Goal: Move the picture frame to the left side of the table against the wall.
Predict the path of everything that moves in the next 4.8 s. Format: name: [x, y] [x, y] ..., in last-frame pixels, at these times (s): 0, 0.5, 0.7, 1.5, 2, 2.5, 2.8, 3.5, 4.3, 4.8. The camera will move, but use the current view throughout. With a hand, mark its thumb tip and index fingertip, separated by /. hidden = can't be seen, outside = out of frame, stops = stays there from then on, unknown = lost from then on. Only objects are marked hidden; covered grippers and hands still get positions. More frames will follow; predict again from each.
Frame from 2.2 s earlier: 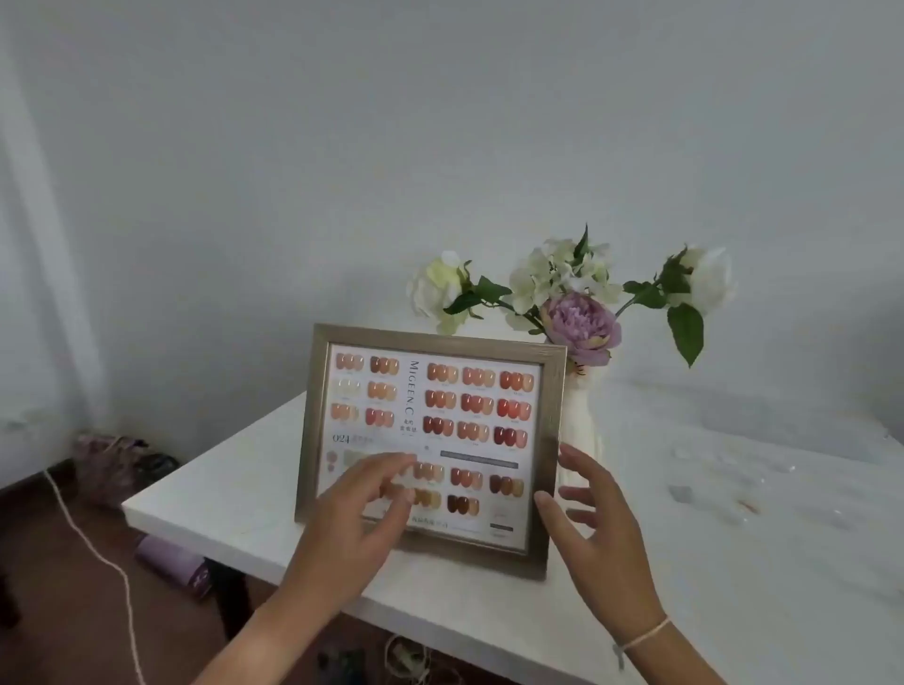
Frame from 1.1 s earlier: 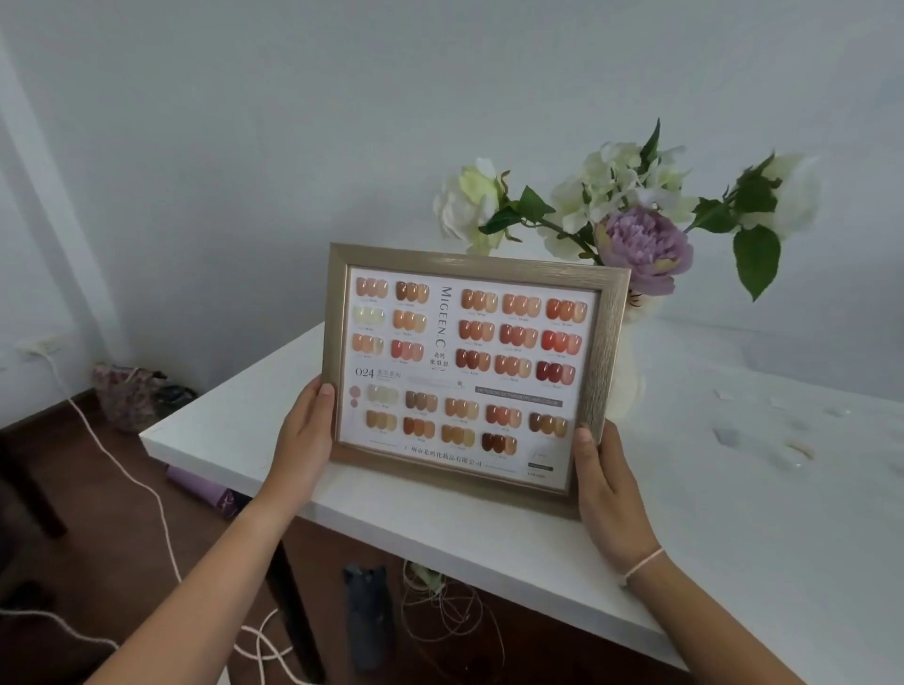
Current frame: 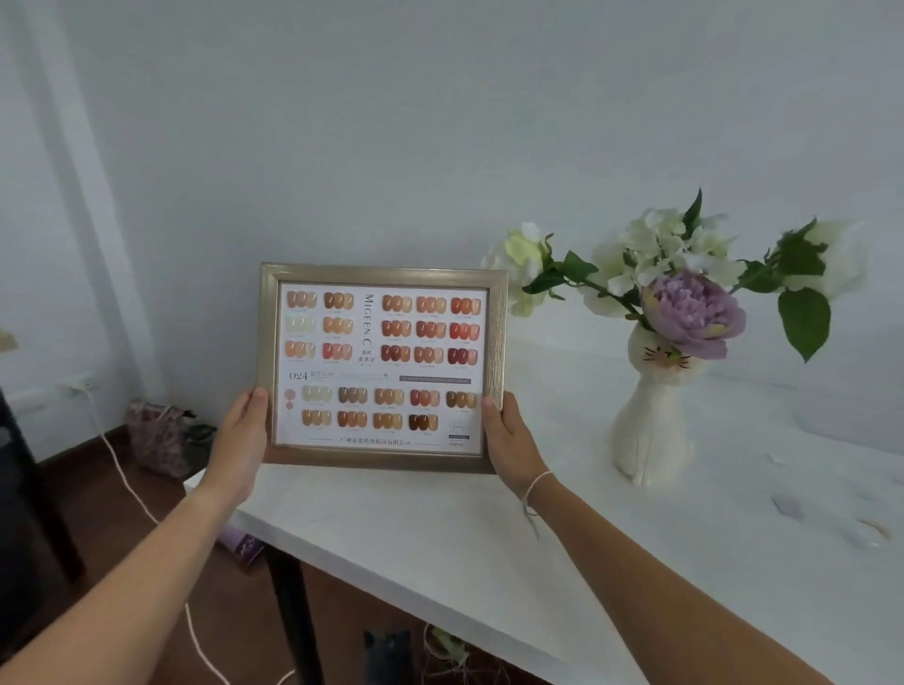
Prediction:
gold picture frame with nail color chart: [381, 367] [385, 336] [410, 330] [460, 330] [462, 329] [464, 329] [466, 326] [473, 323] [470, 332] [470, 332]
left hand: [259, 389]/[285, 387] [287, 355]/[305, 355] [320, 349]/[336, 349] [381, 348]/[398, 345] [385, 346]/[401, 343] [388, 344]/[403, 335] [392, 350]/[407, 335] [398, 346]/[412, 330] [388, 364]/[386, 350] [412, 413]/[417, 403]
right hand: [484, 394]/[476, 390] [463, 355]/[464, 351] [485, 346]/[486, 343] [535, 347]/[534, 341] [538, 349]/[530, 357] [539, 349]/[531, 351] [536, 364]/[525, 351] [543, 364]/[538, 340] [556, 382]/[561, 362] [555, 432]/[545, 413]

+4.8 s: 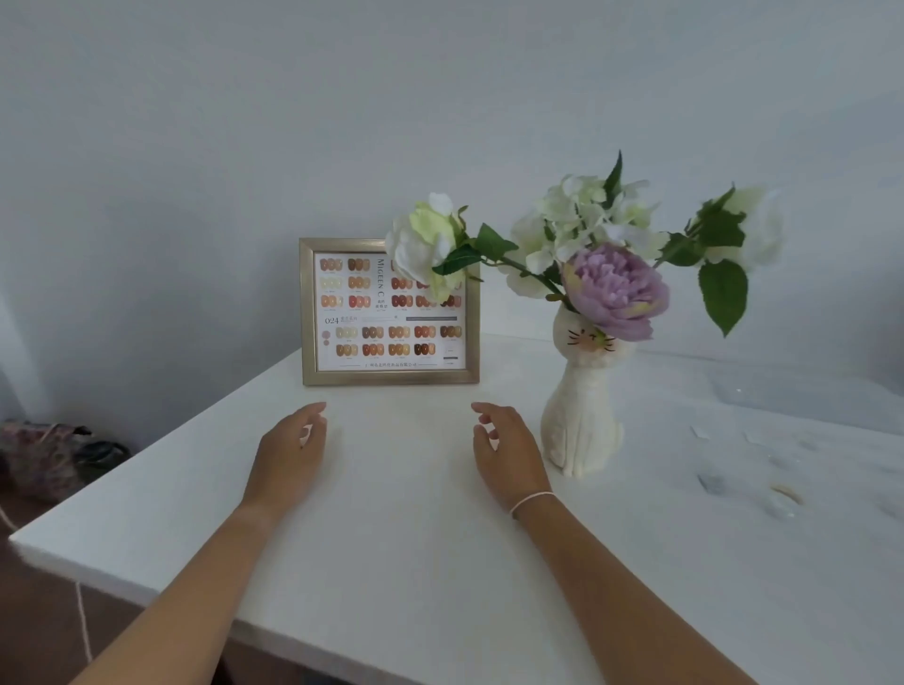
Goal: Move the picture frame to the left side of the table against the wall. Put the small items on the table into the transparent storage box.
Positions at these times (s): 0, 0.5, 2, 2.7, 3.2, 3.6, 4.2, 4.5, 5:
small packet of silvery blue decorations: [712, 483] [712, 483] [710, 475] [709, 461] [768, 417] [760, 368] [757, 366] [740, 377] hidden
small packet of gold decorations: [785, 493] [785, 493] [795, 494] [823, 500] [898, 427] [875, 377] [825, 361] [810, 357] [770, 391]
left hand: [318, 417]/[326, 405] [494, 498]/[502, 473] [717, 469]/[720, 468] [716, 462]/[718, 467] [758, 410]/[771, 412] [759, 349]/[756, 356] [732, 352]/[736, 356] [729, 350]/[727, 370] [721, 402]/[722, 404]
right hand: [479, 425]/[470, 405] [591, 516]/[575, 488] [801, 487]/[780, 476] [811, 492]/[804, 497] outside/[899, 423] [881, 376]/[880, 376] [842, 360]/[833, 358] [824, 353]/[816, 353] [794, 355]/[778, 360]

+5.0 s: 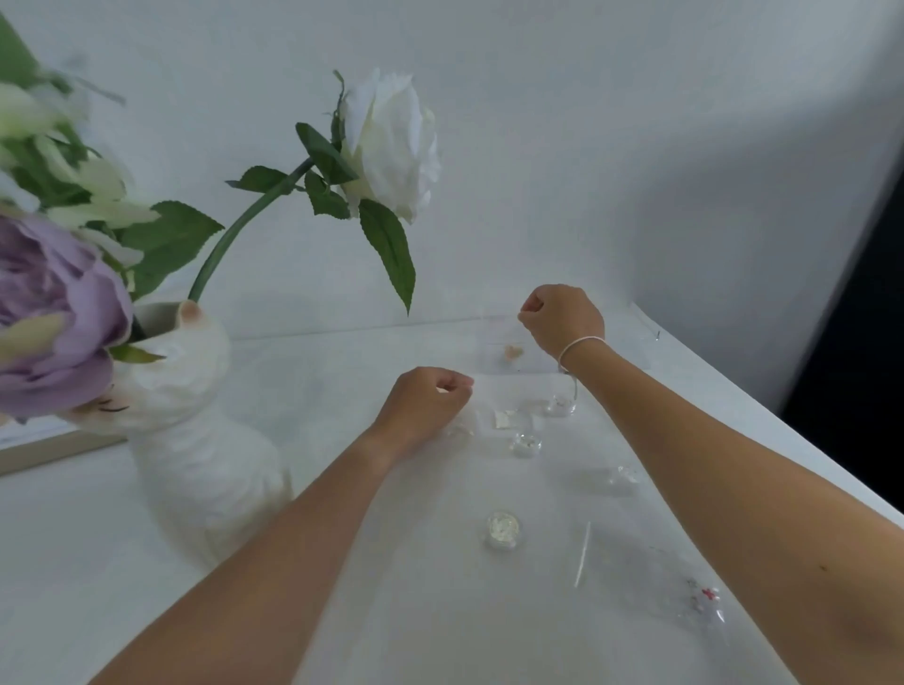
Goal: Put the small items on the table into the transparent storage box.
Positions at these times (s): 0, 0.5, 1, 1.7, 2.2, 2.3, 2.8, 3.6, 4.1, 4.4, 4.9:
small packet of pale shiny decorations: [457, 428] [467, 427] [453, 436] [497, 322] [495, 334] hidden hidden hidden hidden hidden hidden
small packet of pale shiny decorations: [504, 419] [504, 419] [507, 413] [556, 329] [532, 300] [525, 297] hidden hidden hidden hidden hidden
small clear round jar: [525, 443] [525, 443] [525, 443] [525, 443] [525, 443] [525, 443] [525, 443] [529, 438] [539, 386] [554, 306] [554, 316]
small clear round jar: [558, 407] [558, 407] [558, 407] [558, 407] [558, 407] [558, 407] [558, 407] [568, 402] [575, 385] [601, 334] [599, 311]
left hand: [466, 383]/[473, 382] [465, 428]/[470, 414] [460, 417]/[460, 414] [492, 305]/[495, 310] [474, 319]/[487, 332] [477, 309]/[482, 306] [486, 359]/[497, 356] [541, 451]/[544, 425] [550, 393]/[554, 378] [563, 307]/[561, 299] [554, 321]/[554, 316]
right hand: [536, 306]/[526, 315] [513, 406]/[506, 388] [517, 423]/[502, 404] [565, 317]/[564, 326] [550, 291]/[541, 287] [542, 288]/[536, 281] [526, 303]/[522, 293] [565, 408]/[558, 393] [573, 384]/[569, 379] [596, 333]/[594, 328] [606, 310]/[605, 306]

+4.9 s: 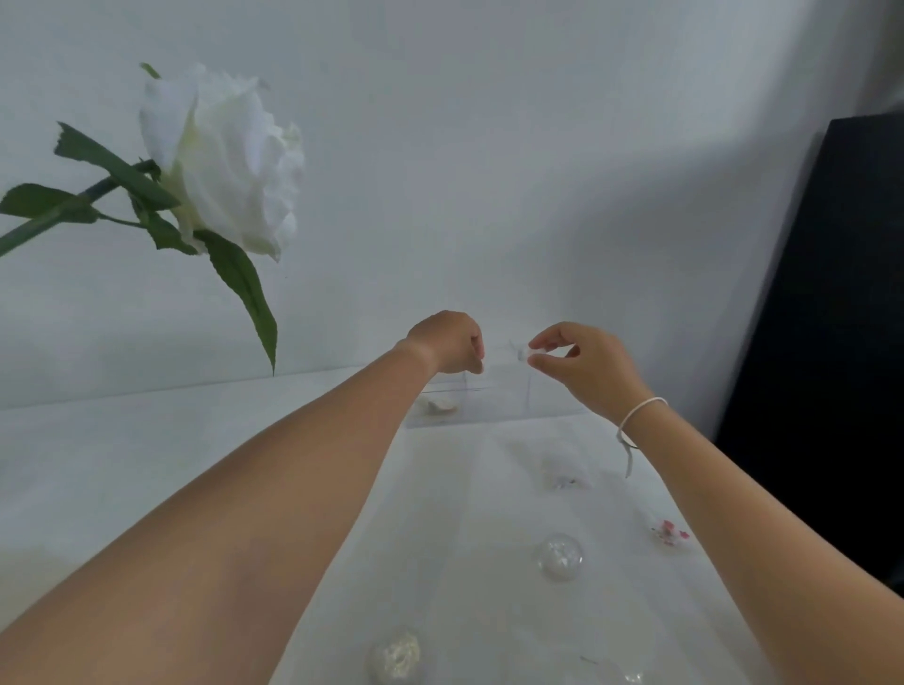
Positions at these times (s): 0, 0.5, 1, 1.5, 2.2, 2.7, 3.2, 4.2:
small clear round jar: [479, 359] [477, 371] [471, 376] hidden hidden hidden hidden hidden
small clear round jar: [524, 353] [529, 358] [504, 355] [484, 365] hidden hidden hidden hidden
small round jar of white glitter: [397, 657] [397, 657] [397, 657] [397, 657] [397, 657] [397, 657] [394, 657] [487, 361]
small clear round jar: [559, 556] [559, 556] [559, 556] [559, 556] [559, 556] [560, 557] [561, 557] [556, 379]
left hand: [479, 363]/[479, 358] [477, 370]/[480, 364] [416, 370]/[411, 350] [412, 385]/[412, 368] [409, 384]/[402, 359] [401, 507]/[404, 473] outside/[434, 663] [481, 366]/[485, 358]
right hand: [530, 353]/[529, 348] [531, 355]/[531, 352] [504, 351]/[507, 348] [482, 360]/[485, 356] [496, 379]/[497, 383] [532, 560]/[531, 531] [549, 583]/[531, 564] [547, 384]/[543, 366]

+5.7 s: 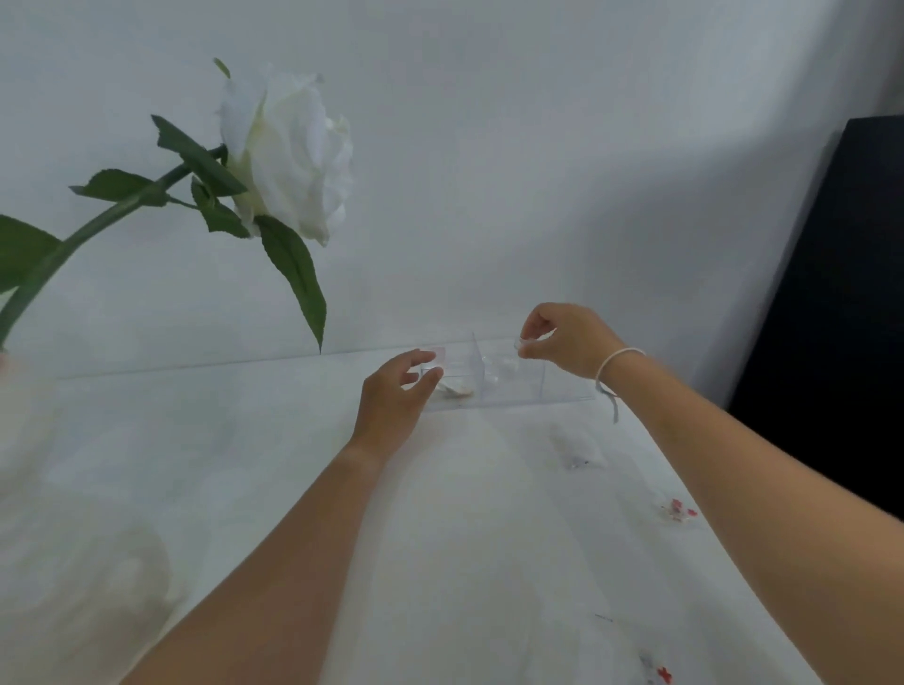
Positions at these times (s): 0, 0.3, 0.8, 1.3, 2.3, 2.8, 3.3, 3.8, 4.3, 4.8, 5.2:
small clear round jar: [520, 346] [506, 363] [507, 374] hidden hidden hidden hidden hidden hidden hidden hidden
clear bag of small silver charms: [576, 453] [576, 453] [576, 453] [576, 453] [566, 430] [585, 373] [563, 343] hidden hidden hidden hidden
clear bag of red charms: [679, 508] [679, 508] [679, 508] [679, 508] [679, 508] [672, 443] [661, 413] [627, 383] [588, 322] [557, 377] [557, 377]
left hand: [435, 365]/[433, 351] [434, 367]/[434, 352] [436, 368]/[436, 355] [438, 372]/[435, 348] [559, 432]/[562, 409] [559, 342]/[573, 342] [536, 302]/[556, 305] [519, 316]/[530, 302] [442, 353]/[429, 335] [443, 359]/[434, 344] [439, 366]/[424, 344]
right hand: [519, 349]/[523, 340] [507, 367]/[518, 355] [499, 371]/[518, 368] [598, 377]/[612, 380] [690, 472]/[647, 440] [692, 413]/[680, 406] [690, 389]/[685, 380] [660, 365]/[653, 352] [612, 305]/[610, 290] [565, 333]/[566, 315] [543, 386]/[537, 370]

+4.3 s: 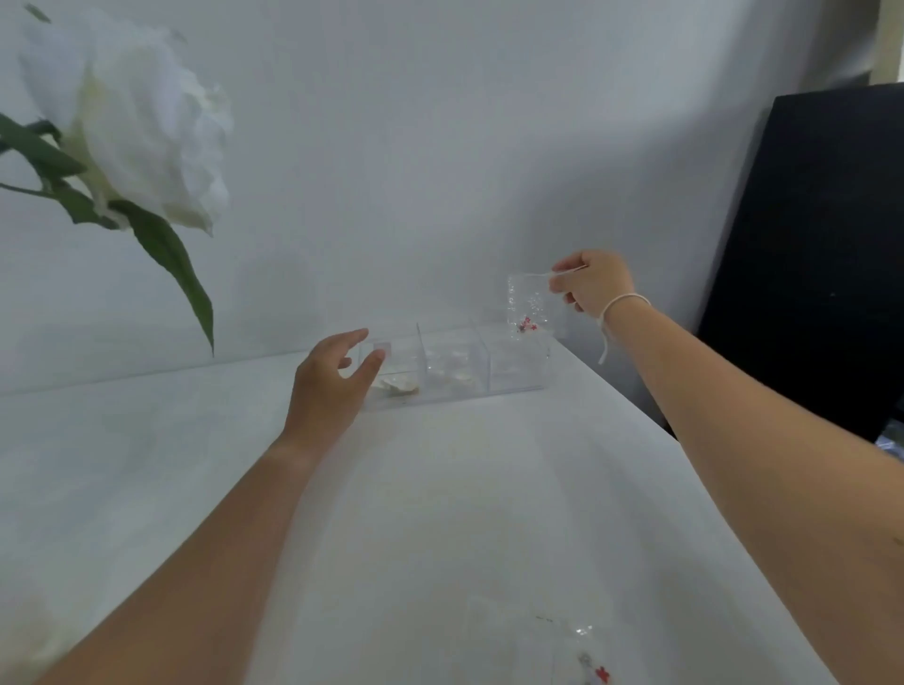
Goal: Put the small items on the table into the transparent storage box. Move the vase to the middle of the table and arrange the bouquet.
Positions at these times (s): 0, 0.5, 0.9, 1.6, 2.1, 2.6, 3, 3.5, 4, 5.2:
clear bag of red charms: [530, 308] [505, 366] [505, 366] [505, 366] [505, 366] [505, 366] [505, 366] [505, 366] hidden hidden
clear bag of silver and red charms: [551, 647] [551, 647] [551, 647] [550, 683] [527, 549] [527, 317] [505, 345] [517, 362] hidden hidden
left hand: [379, 348]/[367, 330] [381, 355]/[373, 339] [376, 362]/[361, 340] [373, 483]/[357, 444] [374, 480]/[357, 441] [374, 478]/[359, 436] [376, 479]/[360, 434] [374, 477]/[359, 436] [350, 547]/[358, 503] outside
right hand: [554, 290]/[551, 275] [512, 321]/[512, 302] [483, 377]/[477, 361] outside/[452, 609] [494, 549]/[460, 487] [525, 299]/[523, 272] [506, 324]/[497, 291] [519, 317]/[502, 288] [434, 426]/[430, 386] outside

